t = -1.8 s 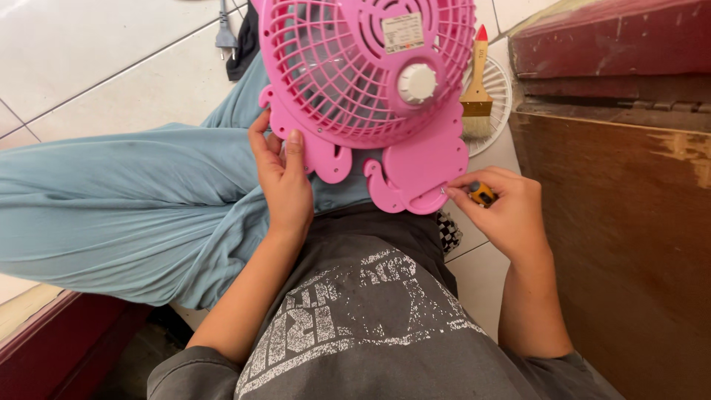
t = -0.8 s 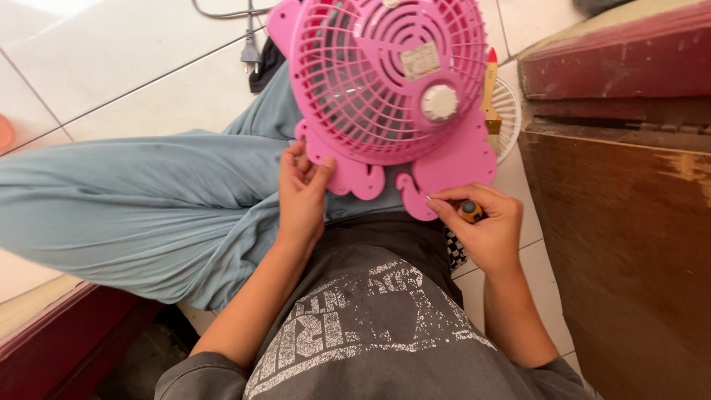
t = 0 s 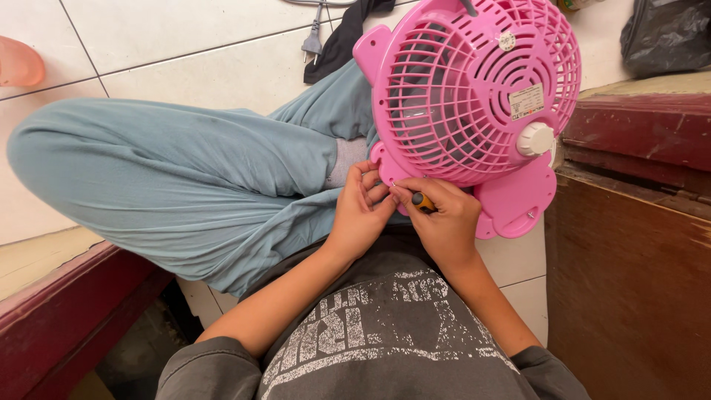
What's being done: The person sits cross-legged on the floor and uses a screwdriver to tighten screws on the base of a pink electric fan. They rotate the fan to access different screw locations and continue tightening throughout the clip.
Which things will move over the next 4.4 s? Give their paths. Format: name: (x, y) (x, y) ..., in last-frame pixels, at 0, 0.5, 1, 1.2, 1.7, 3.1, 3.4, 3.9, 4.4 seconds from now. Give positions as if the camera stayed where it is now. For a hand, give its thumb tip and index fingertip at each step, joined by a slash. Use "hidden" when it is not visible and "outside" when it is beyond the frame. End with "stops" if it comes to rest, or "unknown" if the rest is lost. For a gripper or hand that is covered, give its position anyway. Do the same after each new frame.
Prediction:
pink electric fan: (472, 106) (471, 104) (472, 103) (471, 101) (469, 101) (457, 114) (458, 113) stops
orange and black screwdriver: (423, 202) (418, 198) (427, 202) (419, 205) (418, 206) (559, 242) (542, 248) (540, 239) (535, 233)
small silver screw: hidden hidden hidden hidden hidden (520, 230) (521, 234) (507, 222) (493, 209)
left hand: (398, 193)/(383, 165) (398, 192)/(381, 165) (398, 194)/(378, 164) (395, 194)/(378, 164) (394, 194)/(378, 163) (383, 182)/(366, 149) (385, 182)/(372, 149) (387, 183)/(371, 151) (401, 196)/(367, 147)
right hand: (397, 187)/(403, 179) (393, 184)/(400, 174) (400, 183)/(401, 170) (395, 190)/(397, 171) (394, 188)/(397, 175) (530, 221)/(535, 215) (518, 240)/(525, 228) (518, 234)/(523, 227) (501, 221)/(501, 210)

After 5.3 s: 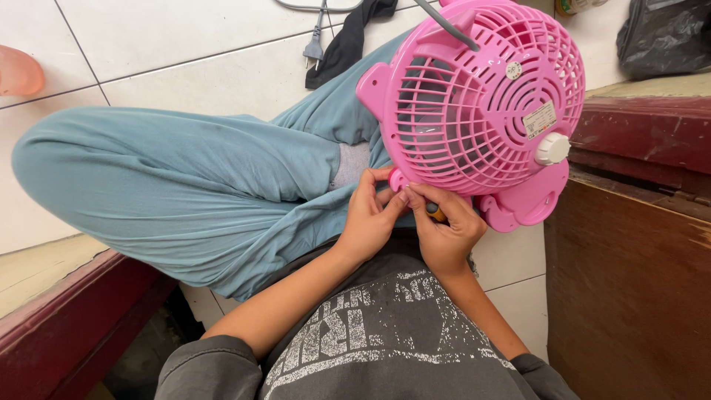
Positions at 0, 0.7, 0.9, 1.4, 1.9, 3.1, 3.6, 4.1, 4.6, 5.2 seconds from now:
pink electric fan: (480, 109) (483, 107) (482, 108) (480, 108) (477, 108) (477, 116) (474, 122) stops
orange and black screwdriver: (434, 211) (430, 209) (430, 209) (428, 211) (429, 211) (508, 219) (517, 244) (474, 249) (455, 251) (457, 244)
left hand: (404, 193)/(398, 177) (409, 197)/(397, 179) (408, 195)/(396, 179) (409, 196)/(396, 179) (406, 194)/(394, 178) (402, 189)/(390, 172) (412, 198)/(386, 166) stops
right hand: (411, 190)/(420, 182) (407, 185)/(415, 176) (410, 184)/(419, 175) (409, 187)/(417, 177) (406, 188)/(413, 175) (527, 225)/(509, 190) (534, 258)/(547, 233) (476, 258)/(487, 240) (442, 259)/(463, 254) (450, 259)/(454, 254)

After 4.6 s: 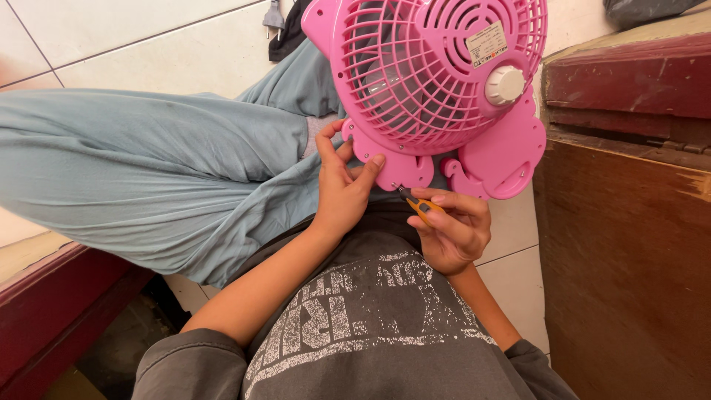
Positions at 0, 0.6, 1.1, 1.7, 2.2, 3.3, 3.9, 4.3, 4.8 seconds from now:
left hand: (379, 155)/(348, 123) (378, 154)/(347, 121) (380, 155)/(349, 123) (378, 152)/(360, 129) (382, 157)/(361, 147) (382, 162)/(370, 133) (384, 164)/(368, 136) stops
right hand: (409, 217)/(430, 209) (419, 217)/(421, 210) (412, 220)/(422, 212) (403, 220)/(413, 215) (413, 229)/(416, 222) (428, 221)/(434, 200) (405, 211)/(427, 204) (428, 208)/(428, 193) (424, 211)/(453, 200)

